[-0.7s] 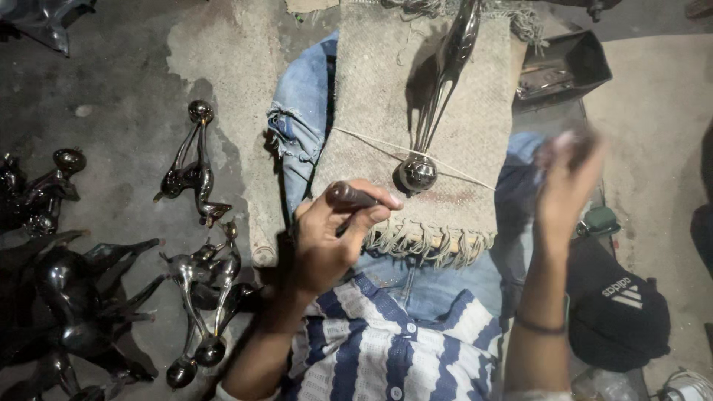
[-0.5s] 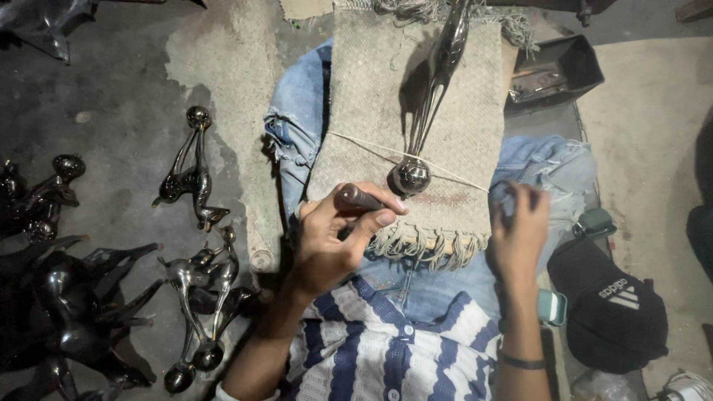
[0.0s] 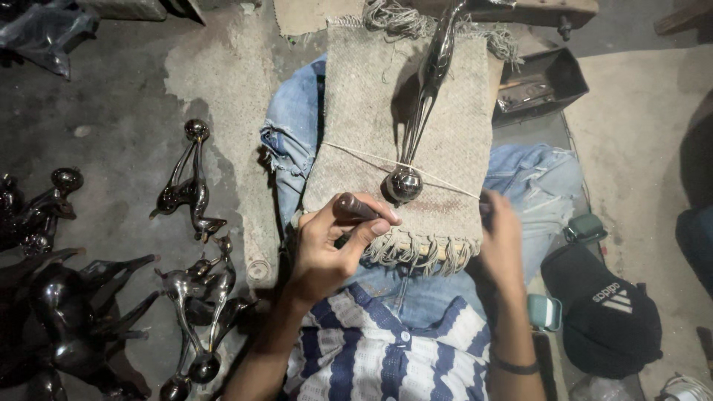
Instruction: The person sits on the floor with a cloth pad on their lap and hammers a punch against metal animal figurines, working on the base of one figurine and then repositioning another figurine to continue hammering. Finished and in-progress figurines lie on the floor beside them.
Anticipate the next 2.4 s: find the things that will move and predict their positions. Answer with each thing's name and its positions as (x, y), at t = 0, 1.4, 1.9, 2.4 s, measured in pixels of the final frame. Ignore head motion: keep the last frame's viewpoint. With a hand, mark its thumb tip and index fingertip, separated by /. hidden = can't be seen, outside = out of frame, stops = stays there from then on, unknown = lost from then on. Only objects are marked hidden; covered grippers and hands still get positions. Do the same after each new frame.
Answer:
metal punch: (361, 211) (407, 182) (417, 185) (407, 194)
wooden mallet stick: hidden (605, 148) (598, 189) (518, 194)
left hand: (383, 220)/(388, 217) (406, 180)/(423, 171) (406, 186)/(424, 171) (401, 183)/(428, 179)
right hand: (468, 212)/(475, 193) (534, 206)/(581, 181) (550, 194)/(554, 159) (551, 213)/(545, 173)

